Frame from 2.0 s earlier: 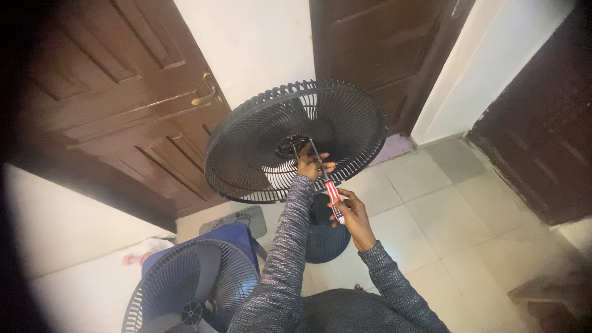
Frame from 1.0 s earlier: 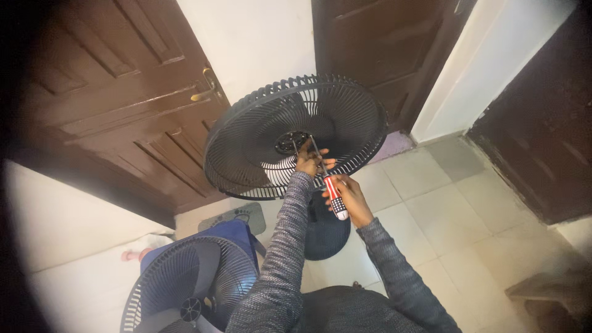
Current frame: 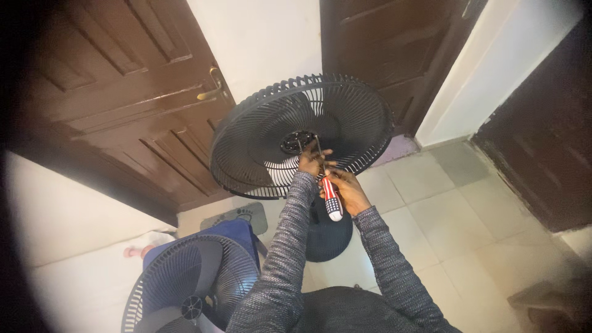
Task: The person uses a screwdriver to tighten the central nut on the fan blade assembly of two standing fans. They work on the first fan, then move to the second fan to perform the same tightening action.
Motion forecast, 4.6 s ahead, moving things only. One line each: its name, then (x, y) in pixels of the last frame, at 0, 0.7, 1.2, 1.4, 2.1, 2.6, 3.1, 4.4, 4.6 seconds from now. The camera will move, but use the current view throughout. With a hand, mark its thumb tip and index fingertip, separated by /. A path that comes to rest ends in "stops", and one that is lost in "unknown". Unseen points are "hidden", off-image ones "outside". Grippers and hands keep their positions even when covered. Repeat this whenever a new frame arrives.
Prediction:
left hand: (321, 155)/(315, 140) (325, 160)/(318, 145) (320, 162)/(316, 146) (321, 163)/(316, 146) (322, 168)/(317, 147) (314, 151)/(318, 148) (311, 144)/(320, 149) stops
right hand: (327, 171)/(322, 174) (334, 173)/(327, 169) (337, 176)/(326, 168) (332, 179)/(326, 168) (332, 182)/(327, 168) (335, 178)/(327, 174) (342, 177)/(330, 171) (329, 184)/(329, 171) (333, 183)/(331, 171)

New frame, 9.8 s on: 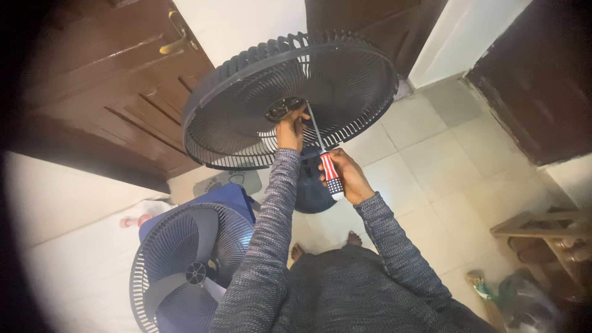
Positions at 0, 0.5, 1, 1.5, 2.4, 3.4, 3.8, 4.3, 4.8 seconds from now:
left hand: (296, 121)/(304, 102) (299, 120)/(305, 103) (300, 119)/(306, 103) (296, 118)/(305, 100) (301, 111)/(299, 105) (302, 100)/(288, 108) (302, 95)/(285, 101) (305, 95)/(281, 99) (302, 98)/(291, 101)
right hand: (333, 153)/(328, 157) (334, 157)/(322, 152) (335, 156)/(324, 147) (332, 151)/(323, 145) (324, 155)/(319, 142) (325, 151)/(324, 138) stops

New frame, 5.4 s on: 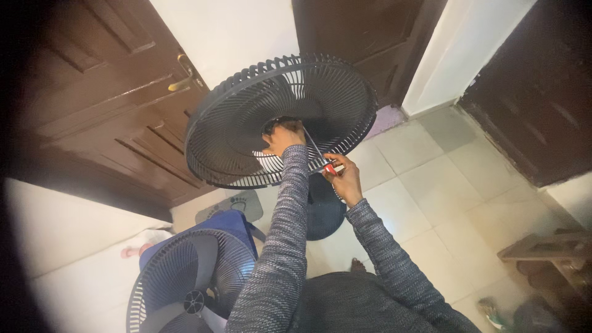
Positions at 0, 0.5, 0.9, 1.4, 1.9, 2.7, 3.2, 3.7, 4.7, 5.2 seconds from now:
screwdriver with stars-and-stripes handle: (327, 165) (329, 166) (327, 166) (336, 156) (322, 151) (250, 221) (188, 309) (210, 314) (214, 309) (220, 304)
small metal screw: hidden hidden hidden hidden (304, 150) (239, 231) (188, 318) (213, 322) hidden hidden
left hand: (300, 123)/(282, 130) (298, 123)/(279, 131) (300, 121)/(278, 127) (304, 126)/(301, 122) (304, 153)/(300, 147) (241, 232)/(239, 226) (193, 318)/(193, 312) (215, 320)/(214, 315) (216, 322)/(221, 323) (213, 306)/(217, 317)
right hand: (323, 174)/(325, 155) (328, 175)/(330, 161) (326, 171)/(327, 160) (324, 159)/(323, 159) (306, 152)/(307, 151) (238, 234)/(240, 233) (182, 325)/(185, 323) (205, 326)/(209, 323) (210, 322)/(215, 318) (215, 315)/(219, 313)

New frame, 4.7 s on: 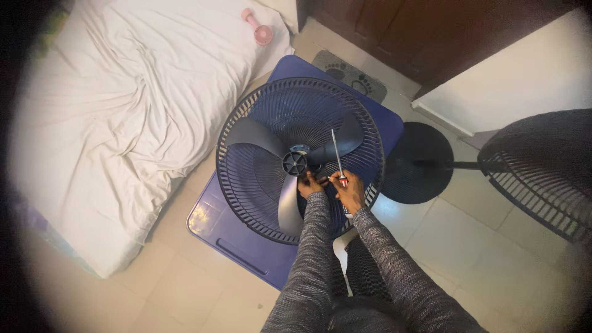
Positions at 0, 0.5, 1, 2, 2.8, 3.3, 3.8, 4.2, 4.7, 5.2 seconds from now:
screwdriver with stars-and-stripes handle: (341, 175) (345, 175) (346, 172) (345, 171) (470, 195) outside outside outside outside outside
round black blade cap nut: hidden hidden (322, 173) (326, 169) (357, 176) stops
left hand: (308, 170)/(306, 172) (318, 157)/(303, 161) (317, 164)/(307, 163) (325, 177)/(319, 163) (494, 161)/(495, 162) (587, 184)/(591, 163) outside outside outside outside
right hand: (330, 178)/(333, 179) (334, 177)/(336, 178) (335, 176)/(338, 178) (335, 173)/(337, 175) (466, 197)/(454, 190) outside/(584, 243) outside/(587, 240) outside/(588, 241) outside outside

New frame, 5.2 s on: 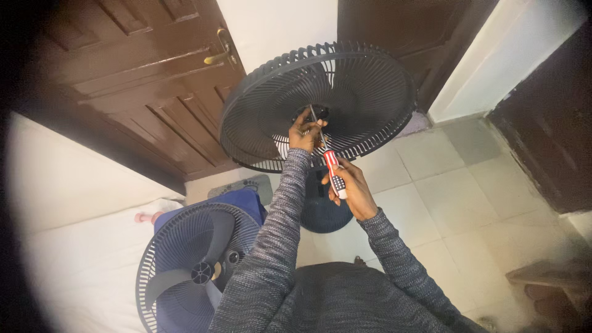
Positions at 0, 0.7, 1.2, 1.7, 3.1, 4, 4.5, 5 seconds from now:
right hand: (336, 165)/(326, 162) (339, 158)/(326, 155) (336, 158)/(325, 155) (336, 157)/(325, 153) (338, 158)/(324, 159) (330, 157)/(325, 149) stops

